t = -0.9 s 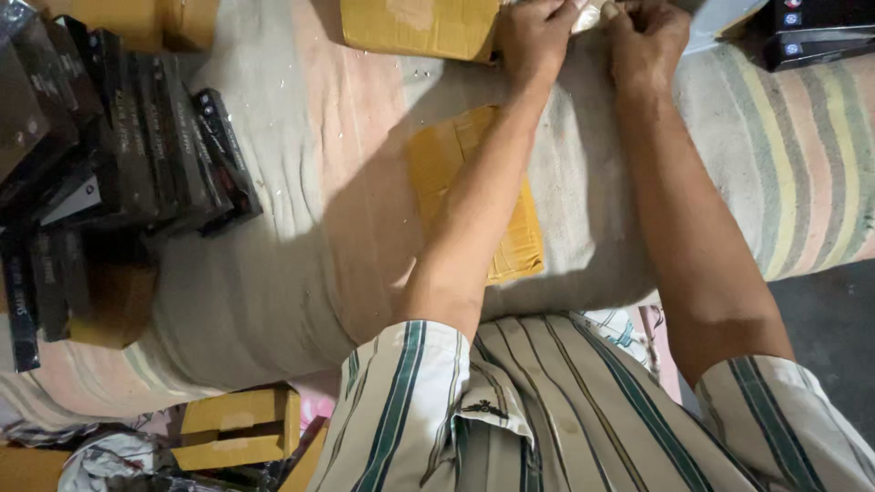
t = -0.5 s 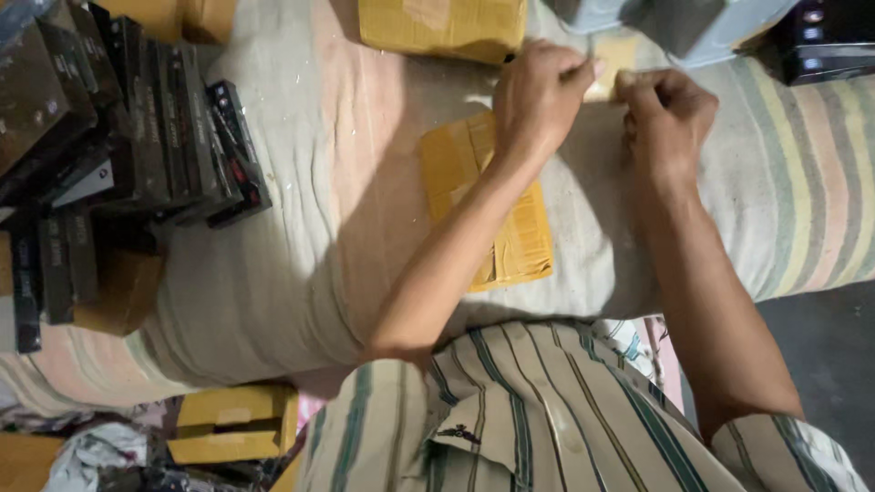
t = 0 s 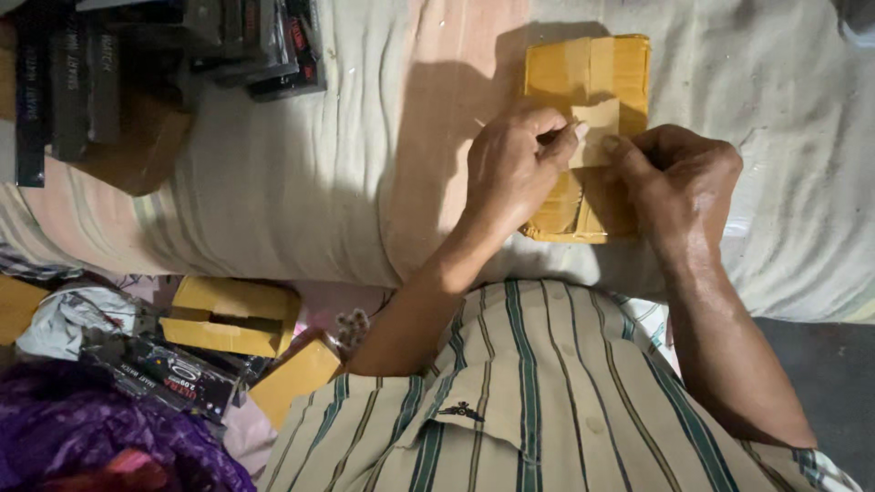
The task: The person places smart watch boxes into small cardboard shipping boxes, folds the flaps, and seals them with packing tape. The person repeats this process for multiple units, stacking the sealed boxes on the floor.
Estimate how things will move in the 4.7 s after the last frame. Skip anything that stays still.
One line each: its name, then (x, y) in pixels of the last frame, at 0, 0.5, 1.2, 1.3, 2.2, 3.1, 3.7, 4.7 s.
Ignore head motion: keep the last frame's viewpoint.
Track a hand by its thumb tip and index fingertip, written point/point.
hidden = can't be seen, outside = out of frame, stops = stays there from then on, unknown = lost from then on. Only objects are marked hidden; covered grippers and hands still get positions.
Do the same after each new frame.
short piece of brown packing tape: (595, 133) (571, 138) (564, 135) (557, 138) (603, 125) (601, 149) stops
left hand: (581, 128)/(562, 139) (565, 147)/(508, 104) (586, 199)/(526, 116) (579, 208)/(518, 111) (595, 199)/(510, 111) (597, 196)/(586, 122) (588, 199)/(587, 145) (488, 180)/(474, 131)
right hand: (618, 140)/(620, 153) (611, 146)/(634, 161) (600, 136)/(617, 118) (586, 138)/(599, 131) (626, 146)/(633, 146) (626, 174)/(640, 174) (636, 177)/(665, 174) (522, 261)/(544, 173)

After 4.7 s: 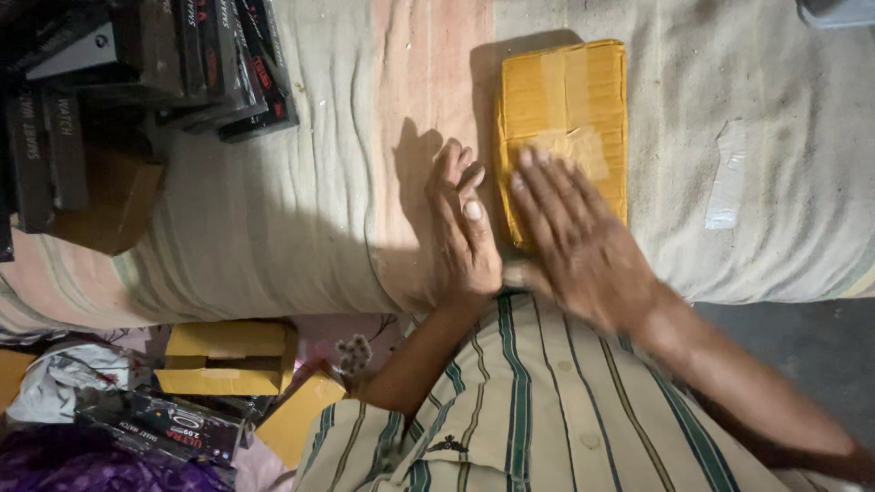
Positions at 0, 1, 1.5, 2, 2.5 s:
small yellow cardboard shipping box: (563, 144) (550, 168) stops
short piece of brown packing tape: (580, 153) hidden hidden (550, 153) hidden
left hand: (468, 199)/(448, 150) (439, 207)/(415, 169) (499, 128)/(493, 99) (489, 118)/(487, 97) (509, 236)/(488, 159)
right hand: (512, 276)/(524, 184) (465, 194)/(489, 102) (565, 143)/(608, 90) (576, 138)/(610, 110) (499, 244)/(529, 147)

